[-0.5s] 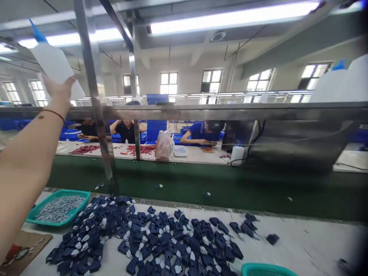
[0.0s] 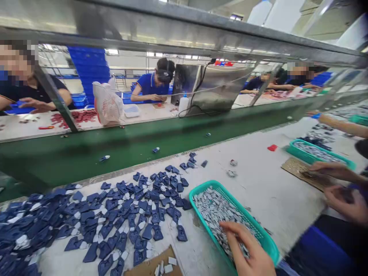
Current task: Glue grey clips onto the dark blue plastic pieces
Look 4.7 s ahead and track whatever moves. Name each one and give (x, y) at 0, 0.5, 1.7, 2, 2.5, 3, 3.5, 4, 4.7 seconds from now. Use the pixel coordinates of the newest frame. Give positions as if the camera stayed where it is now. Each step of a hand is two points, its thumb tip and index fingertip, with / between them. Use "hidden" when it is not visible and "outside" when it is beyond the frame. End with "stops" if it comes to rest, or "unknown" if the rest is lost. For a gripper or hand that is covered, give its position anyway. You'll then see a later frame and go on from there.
dark blue plastic piece: (105, 159) (105, 159) (109, 233) outside outside outside outside outside outside
right hand: (225, 231)/(218, 229) (210, 192)/(204, 193) (209, 200)/(208, 203) outside outside outside outside outside outside

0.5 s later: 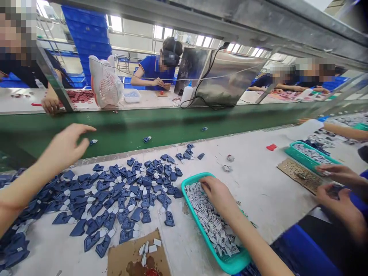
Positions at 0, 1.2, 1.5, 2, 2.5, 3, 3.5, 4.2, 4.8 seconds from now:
dark blue plastic piece: (93, 142) (94, 211) (132, 275) outside outside outside outside outside outside
small grey clip: hidden hidden (162, 259) outside outside outside outside outside outside
left hand: (92, 136)/(92, 128) (103, 204)/(105, 192) (154, 262)/(153, 256) outside outside outside outside outside outside
right hand: (203, 182)/(197, 183) (201, 189)/(199, 192) (172, 260)/(165, 268) outside outside outside outside outside outside

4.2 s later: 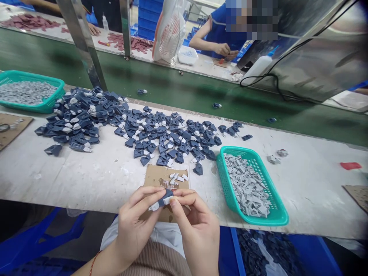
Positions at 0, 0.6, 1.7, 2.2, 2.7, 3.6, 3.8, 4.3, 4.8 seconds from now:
dark blue plastic piece: (164, 199) (170, 202) (150, 97) hidden hidden hidden hidden hidden hidden
dark blue plastic piece: (217, 106) (217, 106) (217, 106) (217, 106) (217, 106) (233, 96) (265, 117) (200, 200) (162, 193)
small grey clip: (168, 201) (178, 201) hidden hidden hidden hidden hidden hidden hidden
small grey clip: hidden hidden hidden hidden hidden (248, 184) (256, 185) (200, 194) (189, 202)
left hand: (160, 202)/(169, 192) (167, 201)/(177, 197) (155, 98)/(155, 96) (130, 80)/(125, 75) (183, 90)/(181, 87) (206, 107)/(200, 113) (213, 123)/(211, 130) (213, 201)/(199, 202) (160, 192)/(167, 185)
right hand: (172, 198)/(174, 207) (174, 196)/(170, 187) (215, 154)/(197, 152) unknown

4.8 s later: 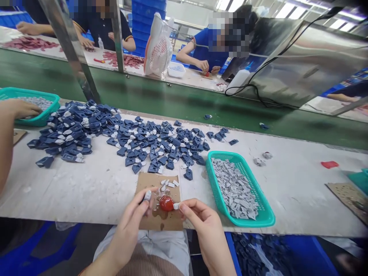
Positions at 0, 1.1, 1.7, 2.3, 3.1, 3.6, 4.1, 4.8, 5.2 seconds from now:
dark blue plastic piece: (147, 197) (156, 206) (155, 208) (157, 212) (173, 198) (141, 105) (131, 103) (117, 101) (117, 101)
dark blue plastic piece: (208, 117) (208, 117) (208, 117) (208, 117) (208, 117) (208, 117) (208, 117) (178, 100) (174, 186)
small grey clip: (177, 206) (166, 208) (162, 211) (170, 205) (181, 197) hidden hidden hidden hidden
small grey clip: hidden hidden hidden hidden hidden hidden hidden (218, 175) (192, 190)
left hand: (149, 198)/(156, 191) (155, 209)/(154, 208) (152, 214)/(154, 212) (161, 213)/(159, 210) (178, 194)/(174, 193) (148, 102)/(147, 103) (148, 100)/(146, 97) (167, 108)/(169, 106) (198, 190)/(191, 195)
right hand: (178, 201)/(178, 209) (168, 204)/(169, 211) (160, 207)/(165, 214) (162, 198)/(158, 200) (187, 180)/(164, 181) (254, 185)/(242, 182) (226, 169)/(221, 170) (221, 178)/(217, 175) (197, 191)/(195, 194)

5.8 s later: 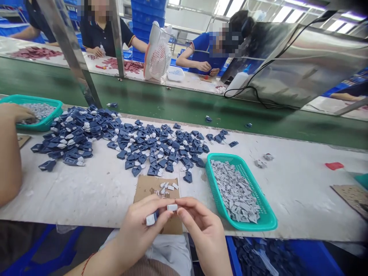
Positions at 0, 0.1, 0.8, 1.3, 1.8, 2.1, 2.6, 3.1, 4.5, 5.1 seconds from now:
dark blue plastic piece: (152, 219) (152, 222) (133, 208) (140, 207) (153, 211) (155, 213) (153, 212) (154, 213) (159, 219) (181, 211)
small grey clip: (172, 208) (171, 208) (171, 206) (174, 205) (167, 208) (166, 207) (161, 212) (158, 215) (164, 217) hidden
left hand: (170, 209)/(177, 206) (167, 212)/(176, 204) (136, 206)/(141, 204) (143, 210)/(149, 202) (150, 213)/(154, 216) (153, 218)/(157, 207) (151, 215)/(151, 204) (151, 218)/(153, 209) (160, 219)/(160, 208) (169, 215)/(191, 207)
right hand: (177, 206)/(176, 201) (173, 207)/(172, 208) (172, 202)/(175, 212) (176, 201)/(179, 210) (170, 202)/(171, 211) (169, 201)/(170, 208) (164, 208)/(166, 215) (160, 209)/(164, 219) (165, 200)/(151, 204) (188, 194)/(165, 189)

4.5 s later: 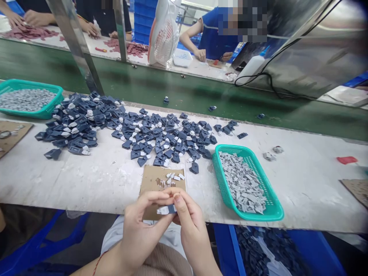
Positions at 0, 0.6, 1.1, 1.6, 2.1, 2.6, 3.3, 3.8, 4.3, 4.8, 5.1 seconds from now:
dark blue plastic piece: (168, 209) (190, 202) (143, 111) (129, 101) (117, 92) stops
dark blue plastic piece: (166, 100) (166, 100) (166, 100) (166, 100) (155, 86) (154, 139) (148, 194) (160, 198) (165, 198) stops
small grey clip: hidden hidden hidden hidden (240, 160) (192, 188) (178, 196) (183, 198) (170, 201) stops
left hand: (170, 209)/(170, 199) (179, 205)/(204, 200) (151, 108)/(149, 107) (149, 85)/(148, 89) (155, 88)/(152, 88) (153, 140)/(150, 132) (150, 196)/(150, 186) (160, 201)/(161, 191) (163, 202)/(166, 194) stops
right hand: (176, 191)/(160, 194) (199, 186)/(173, 180) (265, 177)/(247, 173) (239, 160)/(229, 160) (242, 159)/(239, 162) (195, 183)/(193, 192) (179, 192)/(181, 198) (185, 193)/(185, 199) (173, 197)/(174, 204) (170, 196)/(172, 204) (170, 197)/(173, 204)

